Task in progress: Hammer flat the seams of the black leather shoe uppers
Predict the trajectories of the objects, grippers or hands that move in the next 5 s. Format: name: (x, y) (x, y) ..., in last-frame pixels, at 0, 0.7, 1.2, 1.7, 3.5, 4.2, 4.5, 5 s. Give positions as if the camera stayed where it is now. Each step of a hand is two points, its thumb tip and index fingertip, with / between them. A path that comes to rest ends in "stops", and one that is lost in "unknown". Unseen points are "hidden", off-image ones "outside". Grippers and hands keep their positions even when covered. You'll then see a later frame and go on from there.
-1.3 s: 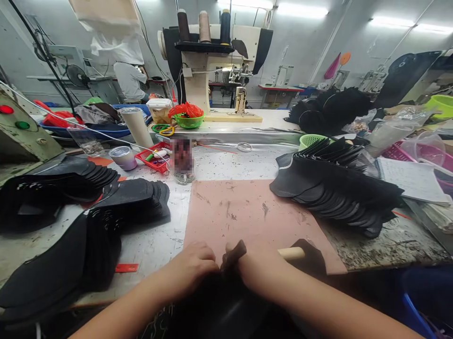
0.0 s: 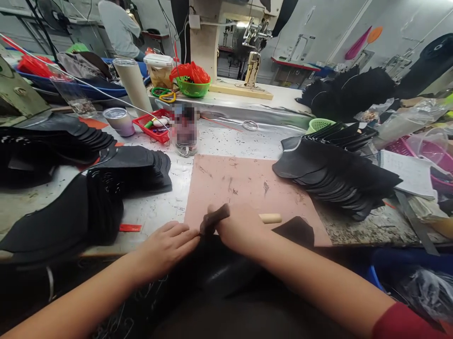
hammer with wooden handle: (234, 219) (232, 209) (316, 205) (313, 207) hidden (309, 216) stops
black leather shoe upper: (237, 264) (249, 255) (168, 215) (82, 173) (63, 177) stops
black leather shoe upper: (296, 153) (296, 153) (296, 153) (296, 153) (251, 192) (236, 200) stops
left hand: (183, 242)/(203, 241) (257, 282)/(255, 252) unknown
right hand: (221, 223)/(216, 228) (217, 214)/(215, 215) (304, 205)/(298, 205) (304, 204)/(300, 204) unknown

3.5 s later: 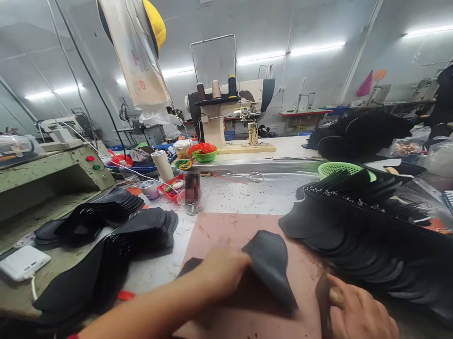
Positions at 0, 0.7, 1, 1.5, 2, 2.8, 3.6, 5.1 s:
hammer with wooden handle: hidden (347, 309) (347, 309) (347, 309) (347, 309) (339, 296) (348, 295) hidden
black leather shoe upper: (246, 262) (232, 271) (229, 272) (233, 271) (224, 224) (221, 201) stops
left hand: (240, 264)/(252, 268) (230, 289)/(235, 264) (228, 290)/(234, 266) (234, 286)/(243, 285) (226, 221)/(230, 221) (306, 181)/(300, 180) (302, 176)/(301, 178) (329, 206)/(335, 200)

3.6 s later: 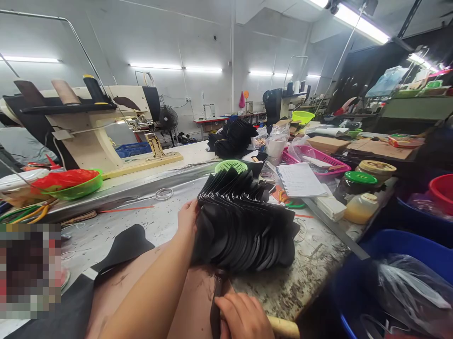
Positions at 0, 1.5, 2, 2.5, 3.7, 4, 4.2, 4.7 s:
left hand: (196, 197)/(198, 198) (217, 223)/(222, 213) (217, 227)/(221, 215) (214, 222)/(221, 214) (214, 217)/(221, 211) stops
right hand: (229, 314)/(217, 302) (225, 206)/(227, 209) unknown

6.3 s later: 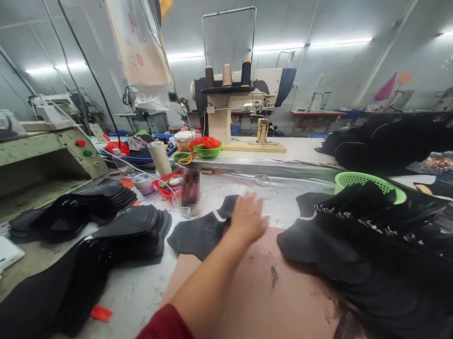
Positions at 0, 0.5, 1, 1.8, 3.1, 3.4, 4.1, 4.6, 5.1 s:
hammer with wooden handle: (348, 326) outside outside outside outside outside outside outside outside
black leather shoe upper: (216, 221) (218, 250) outside outside outside outside outside outside outside
left hand: (269, 220)/(264, 202) (221, 250)/(230, 248) outside outside outside outside outside outside outside

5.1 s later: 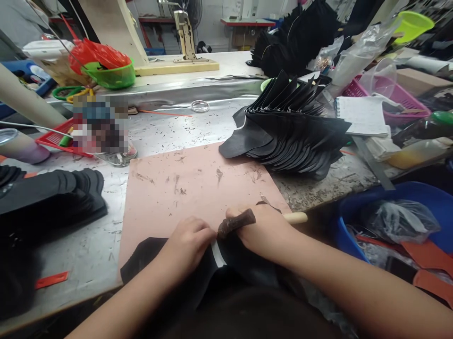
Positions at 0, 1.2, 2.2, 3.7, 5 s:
hammer with wooden handle: (255, 222) (246, 222) (222, 231) (173, 229) (282, 191)
black leather shoe upper: (219, 257) (217, 255) (213, 267) (209, 278) outside
left hand: (208, 234)/(216, 238) (193, 240)/(206, 245) (164, 251)/(178, 257) (115, 274)/(145, 265) outside
right hand: (240, 220)/(235, 225) (222, 227)/(219, 231) (200, 243)/(196, 248) (158, 242)/(156, 246) (269, 192)/(267, 198)

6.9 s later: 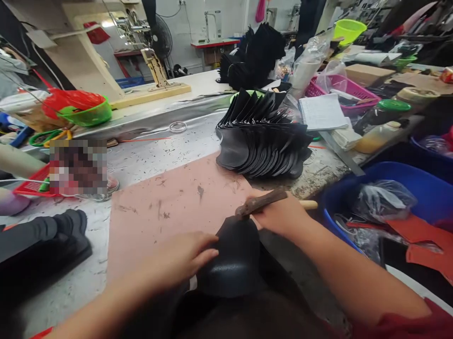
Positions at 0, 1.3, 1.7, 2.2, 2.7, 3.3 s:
hammer with wooden handle: (273, 202) (258, 199) (248, 210) (241, 219) (235, 230) (248, 208)
black leather shoe upper: (212, 273) (217, 283) (214, 285) (211, 290) (209, 292) (211, 258)
left hand: (212, 250)/(217, 245) (219, 231)/(225, 232) (216, 237)/(220, 239) (209, 247)/(215, 249) (201, 258)/(208, 260) (206, 237)/(213, 235)
right hand: (252, 205)/(249, 204) (240, 206)/(237, 208) (233, 214)/(230, 218) (229, 225)/(226, 228) (220, 234)/(218, 239) (228, 212)/(227, 213)

